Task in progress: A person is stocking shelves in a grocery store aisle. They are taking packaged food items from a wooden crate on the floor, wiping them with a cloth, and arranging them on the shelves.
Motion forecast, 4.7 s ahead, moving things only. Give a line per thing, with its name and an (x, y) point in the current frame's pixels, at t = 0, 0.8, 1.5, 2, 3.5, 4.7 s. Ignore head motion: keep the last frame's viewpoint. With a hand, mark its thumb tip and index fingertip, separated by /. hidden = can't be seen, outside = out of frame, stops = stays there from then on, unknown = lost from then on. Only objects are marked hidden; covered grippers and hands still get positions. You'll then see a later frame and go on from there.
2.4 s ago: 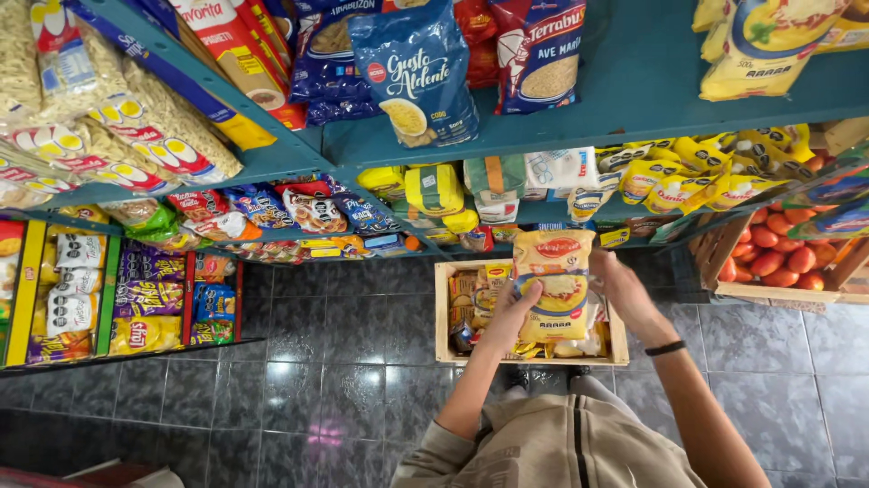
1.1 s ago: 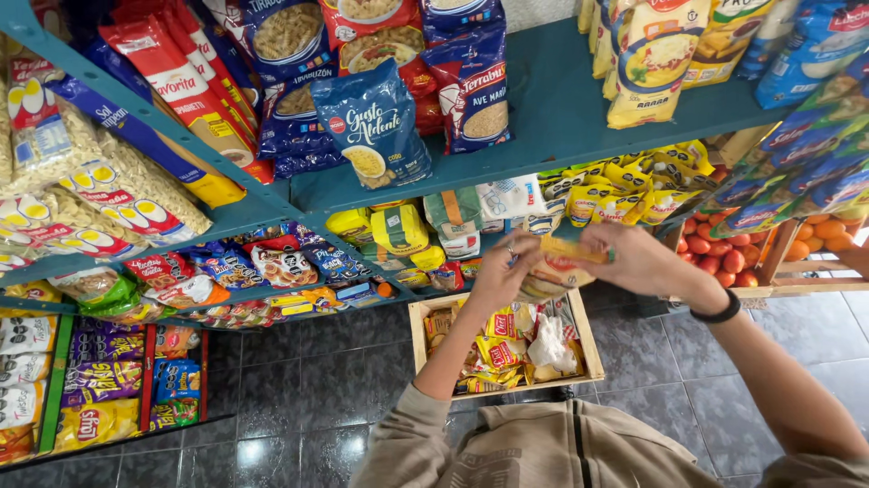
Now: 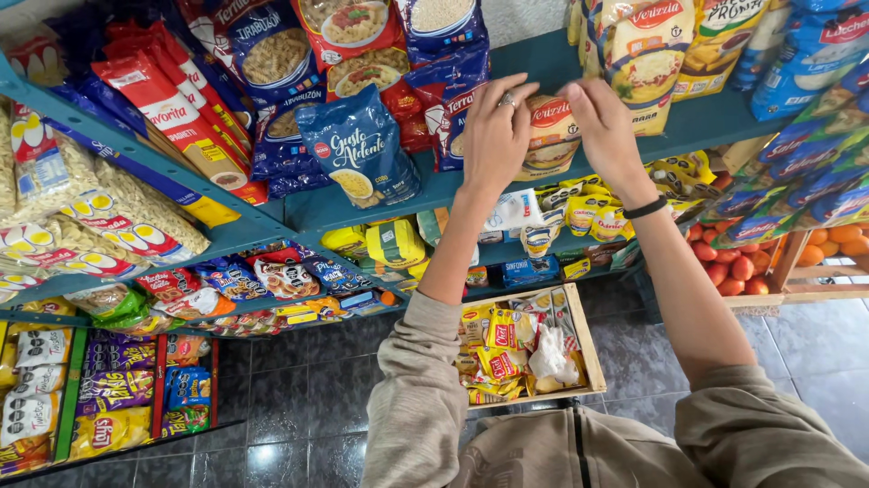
yellow Verizzia polenta bag: (549, 136) (551, 123) (559, 91) (554, 42) (552, 37) (570, 25)
left hand: (524, 101)/(536, 84) (542, 68)/(535, 97) (583, 130)/(568, 96) (567, 77)/(561, 34) outside (671, 56)/(672, 21)
right hand: (571, 88)/(559, 96) (563, 139)/(581, 111) (594, 157)/(575, 143) (638, 116)/(688, 75) (635, 135)/(632, 120) (641, 116)/(683, 62)

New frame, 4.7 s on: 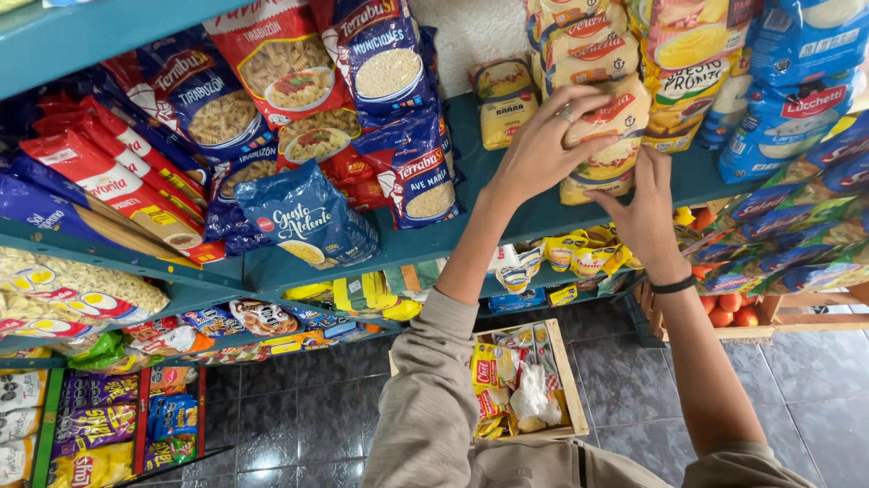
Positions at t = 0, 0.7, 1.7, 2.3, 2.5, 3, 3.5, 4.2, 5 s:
yellow Verizzia polenta bag: (505, 102) (522, 100) (509, 9) outside outside outside outside outside outside
left hand: (611, 138)/(612, 100) (517, 55)/(511, 57) outside outside outside outside outside outside (528, 21)/(532, 23)
right hand: (590, 188)/(629, 137) (594, 194)/(654, 140) (601, 222)/(618, 183) (576, 193)/(619, 137) (575, 191)/(617, 135) (582, 193)/(619, 137) (587, 187)/(639, 137) (615, 178)/(649, 132) outside

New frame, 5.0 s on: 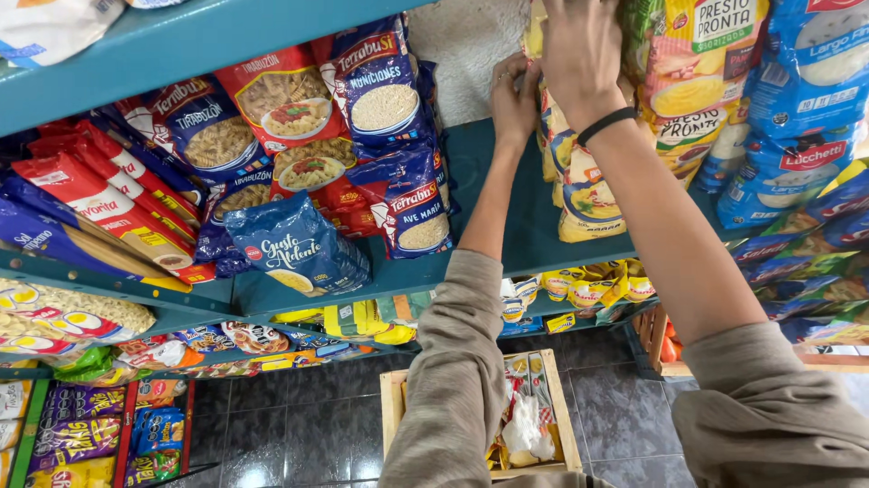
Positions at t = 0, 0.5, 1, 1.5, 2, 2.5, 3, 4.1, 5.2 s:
yellow Verizzia polenta bag: (538, 33) (550, 35) (560, 62) hidden hidden hidden hidden hidden hidden
yellow Verizzia polenta bag: (588, 194) (588, 194) (607, 183) (606, 213) stops
white cloth: (527, 431) (527, 431) (527, 431) (527, 431) (527, 431) (513, 428) (513, 451) (454, 476) (426, 459)
left hand: (534, 63)/(539, 64) (536, 60)/(528, 39) (552, 168)/(546, 131) (455, 474)/(455, 468) (419, 465)/(420, 456) (444, 473)/(439, 453) (429, 424)/(420, 420) (406, 465)/(401, 450) (393, 465)/(418, 439)
right hand: (556, 19)/outside (567, 61)/(561, 12) (576, 229)/(644, 198) (551, 397)/(551, 373) outside/(523, 481) (500, 462)/(497, 424) (500, 469)/(502, 446) (435, 478)/(439, 446) outside/(395, 476)

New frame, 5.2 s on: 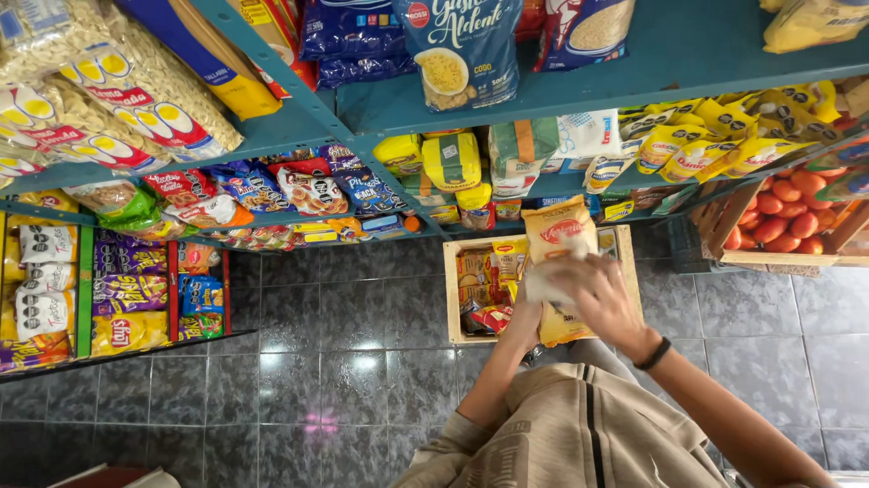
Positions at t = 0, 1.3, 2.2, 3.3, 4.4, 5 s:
yellow Verizzia polenta bag: (561, 268) (559, 277) (521, 295) (525, 259) (537, 264) (628, 257)
white cloth: (554, 278) (596, 267) (535, 276) (561, 233) hidden (598, 300)
left hand: (550, 264)/(555, 254) (543, 252)/(550, 234) (531, 273)/(555, 242) (538, 258)/(524, 238) (505, 236)/(508, 237) (641, 234)/(651, 236)
right hand: (565, 291)/(554, 274) (583, 280)/(590, 264) (547, 317)/(543, 289) (554, 250)/(547, 230) (568, 327)/(566, 313) (601, 281)/(601, 256)

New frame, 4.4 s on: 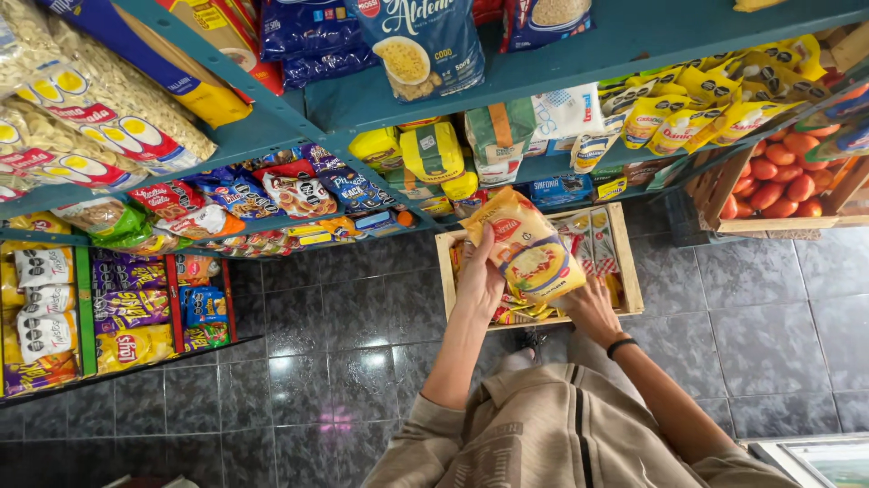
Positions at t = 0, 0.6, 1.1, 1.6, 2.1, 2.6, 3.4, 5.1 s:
yellow Verizzia polenta bag: (525, 247) (617, 232) (689, 117) outside outside outside outside hidden
left hand: (491, 220)/(495, 222) (624, 206)/(635, 208) (708, 102)/(686, 132) outside outside outside outside unknown
right hand: (567, 308)/(564, 294) (593, 259)/(592, 233) (727, 112)/(716, 98) outside outside outside outside outside

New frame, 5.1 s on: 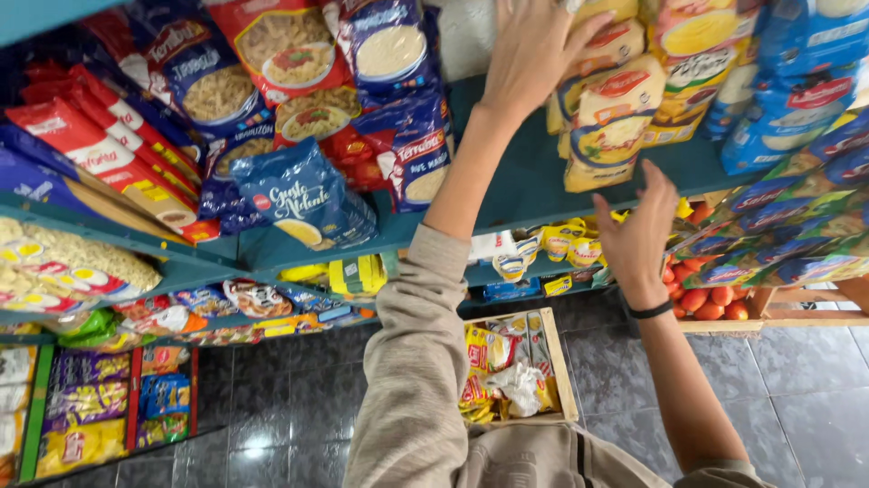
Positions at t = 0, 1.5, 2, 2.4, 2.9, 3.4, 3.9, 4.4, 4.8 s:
white cloth: (517, 388) (517, 388) (517, 388) (517, 388) (505, 391) (449, 376) (387, 418) (414, 347) (425, 400)
red Favorita pasta bag: hidden (434, 355) (434, 355) (436, 355) (401, 359) (406, 392) (397, 387) (372, 421) (359, 384)
right hand: (600, 199)/(645, 166) (496, 445)/(494, 436) (495, 439)/(495, 434) (499, 439)/(499, 435) (502, 405)/(495, 376) (446, 379)/(442, 365) (366, 470)/(359, 450) (396, 380)/(377, 373) (413, 439)/(397, 440)

